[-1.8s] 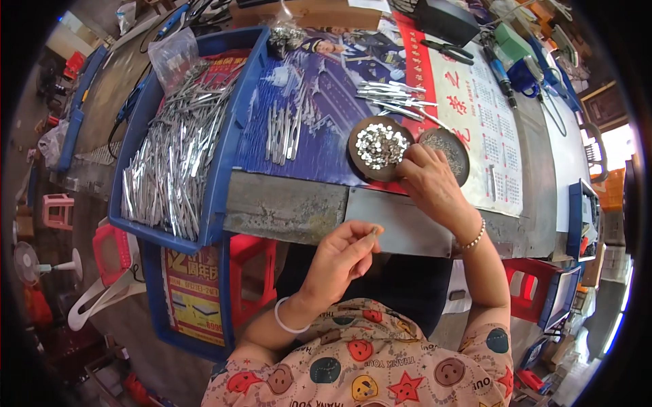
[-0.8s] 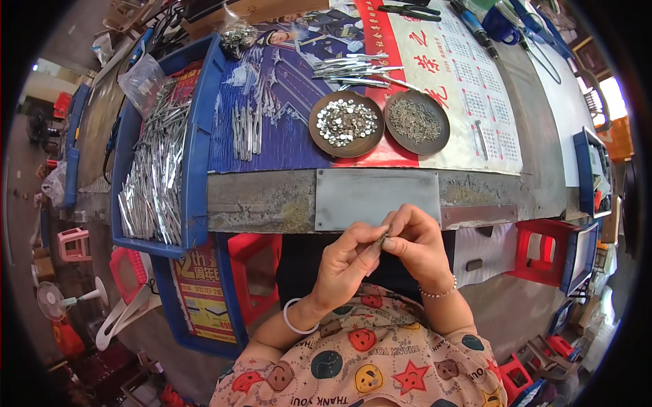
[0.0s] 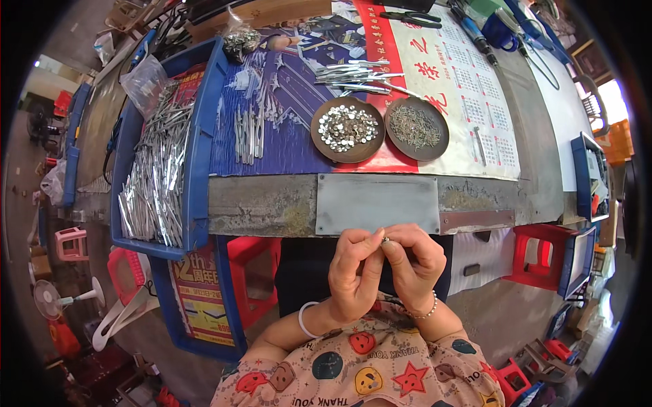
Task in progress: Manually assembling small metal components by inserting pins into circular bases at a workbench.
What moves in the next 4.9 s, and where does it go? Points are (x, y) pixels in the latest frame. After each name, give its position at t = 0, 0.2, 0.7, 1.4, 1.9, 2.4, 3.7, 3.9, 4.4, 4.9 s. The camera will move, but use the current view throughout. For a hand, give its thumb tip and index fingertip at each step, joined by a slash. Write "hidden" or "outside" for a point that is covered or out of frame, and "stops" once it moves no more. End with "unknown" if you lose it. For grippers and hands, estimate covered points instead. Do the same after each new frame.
slim silver metal handle: (384, 242) (387, 239) (392, 249) (379, 252) (379, 251) (390, 255) (484, 148) stops
left hand: (381, 253)/(381, 234) (385, 258)/(385, 238) (384, 260)/(389, 241) (378, 261)/(376, 248) (372, 263)/(372, 252) (383, 264)/(384, 260) (363, 65)/(364, 60) (377, 65)/(370, 61) (354, 32)/(347, 34) (366, 220)/(368, 208)
right hand: (382, 242)/(386, 238) (383, 242)/(389, 246) (378, 250)/(387, 251) (397, 226)/(420, 192) (371, 249)/(379, 248) (431, 232)/(395, 253) (499, 171)/(500, 166) (489, 191)/(490, 190) (486, 190)/(488, 188) (421, 136)/(418, 124)

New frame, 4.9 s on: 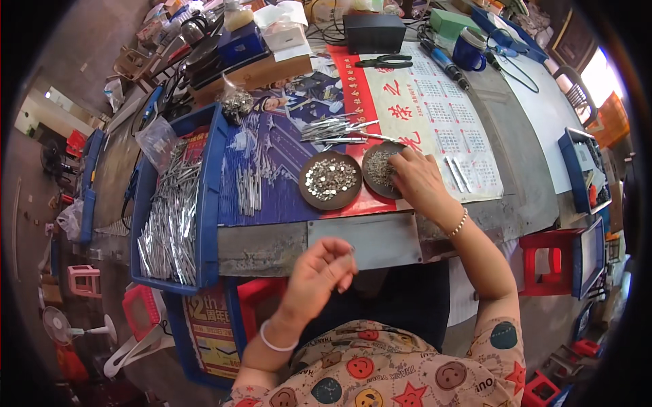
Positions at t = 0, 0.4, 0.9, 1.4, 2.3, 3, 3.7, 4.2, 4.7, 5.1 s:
slim silver metal handle: hidden (353, 296) (362, 289) (365, 281) (367, 277) (366, 273) (371, 275) (375, 275) (382, 293) (386, 301)
tiny metal pin: hidden hidden hidden (403, 182) (382, 250) (372, 265) hidden hidden hidden hidden
left hand: (345, 256)/(347, 246) (355, 286)/(363, 282) (361, 284)/(370, 280) (360, 280)/(368, 279) (360, 273)/(368, 275) (359, 270)/(366, 271) (363, 272)/(367, 275) (366, 271)/(369, 276) (375, 291)/(374, 292) (365, 300)/(363, 280)
right hand: (399, 176)/(395, 166) (400, 170)/(402, 168) (402, 161)/(405, 159) (412, 180)/(414, 179) (388, 248)/(390, 249) (378, 263)/(379, 264) (379, 263)/(382, 263) (380, 264)/(383, 265) (384, 288)/(385, 280) (398, 288)/(394, 285)

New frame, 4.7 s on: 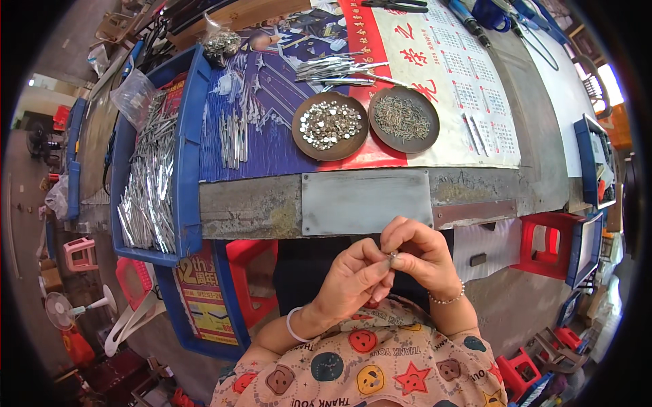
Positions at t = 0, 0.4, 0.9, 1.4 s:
slim silver metal handle: (388, 265) (393, 275) (390, 285) (380, 289)
left hand: (380, 262)/(379, 263) (369, 274)/(368, 250) outside outside
right hand: (392, 260)/(393, 250) (408, 261)/(404, 256) (413, 270)/(408, 263) (407, 273)/(400, 266)

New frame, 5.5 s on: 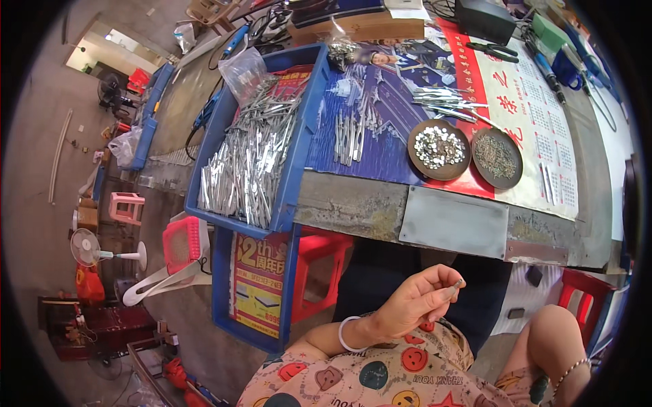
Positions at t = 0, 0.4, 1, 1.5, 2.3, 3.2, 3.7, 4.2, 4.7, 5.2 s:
slim silver metal handle: (453, 290) (456, 284) (448, 254) (433, 249) (450, 254) (456, 268) (461, 274) (462, 268) (462, 269) (465, 272)
small round metal base: hidden hidden hidden hidden (461, 262) (460, 269) (466, 273) (464, 268) (463, 269) (468, 275)
left hand: (452, 290)/(459, 284) (455, 286)/(462, 280) (446, 255)/(454, 250) (430, 247)/(437, 244) (448, 255)/(450, 250) (452, 272)/(461, 260) (456, 282)/(464, 270) (455, 279)/(460, 264) (453, 280)/(459, 267) (458, 288)/(462, 274)

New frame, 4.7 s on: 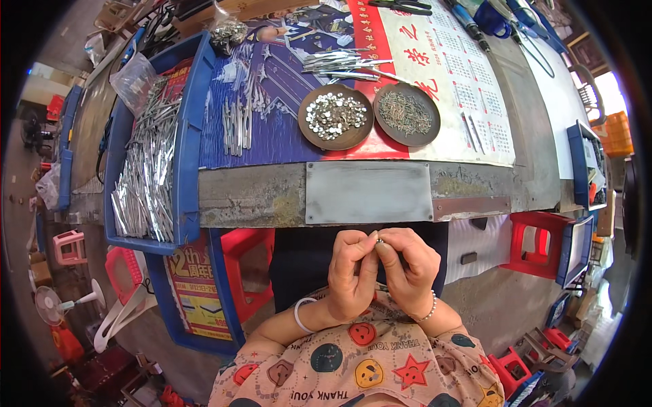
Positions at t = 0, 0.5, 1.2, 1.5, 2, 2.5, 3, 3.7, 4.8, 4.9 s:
slim silver metal handle: (378, 241) (384, 243) (392, 253) (394, 259) (383, 239) (387, 243) (392, 240) (394, 253) (385, 261) (381, 256)
small round metal base: (380, 240) (386, 246) (396, 255) (398, 259) (385, 238) hidden hidden (399, 252) (388, 261) (385, 255)
left hand: (374, 253)/(374, 240) (381, 260)/(381, 246) (382, 259)/(392, 249) (386, 265)/(398, 254) (379, 249)/(379, 236) (384, 259)/(385, 243) (384, 255)/(390, 240) (389, 262)/(394, 250) (382, 271)/(382, 263) (378, 267)/(376, 258)
right hand: (377, 244)/(379, 238) (383, 241)/(388, 246) (398, 260)/(397, 248) (398, 267)/(400, 257) (382, 243)/(383, 235) (380, 241)/(391, 245) (391, 237)/(397, 241) (440, 199)/(451, 183) (406, 213)/(439, 185) (359, 271)/(408, 230)

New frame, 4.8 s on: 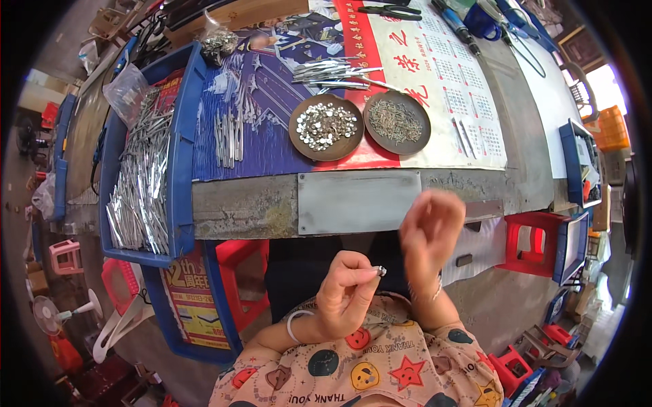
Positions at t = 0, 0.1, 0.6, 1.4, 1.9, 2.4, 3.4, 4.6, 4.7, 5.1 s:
slim silver metal handle: (377, 272) (373, 266) (361, 255) (375, 257) (383, 243) (447, 206) (472, 135) stops
slim silver metal handle: hidden hidden hidden hidden hidden hidden hidden (447, 201) (452, 203) (483, 216)
small round metal base: (381, 271) (377, 266) (363, 254) (378, 256) hidden hidden hidden hidden hidden hidden
left hand: (375, 280)/(374, 273) (371, 277)/(368, 269) (360, 266)/(357, 257) (372, 268)/(369, 260) (374, 252)/(377, 246) (389, 249)/(385, 214) (326, 48)/(326, 45) (452, 184)/(446, 183) (457, 193)/(450, 192) (482, 211)/(476, 211)
right hand: (398, 222)/(430, 194) (352, 281)/(399, 241) (354, 250)/(364, 249) (403, 228)/(382, 254) (403, 240)/(383, 240) (453, 198)/(455, 194) (473, 178)/(474, 177) (454, 208)/(469, 186) (456, 208)/(466, 190) (488, 216)/(488, 208)

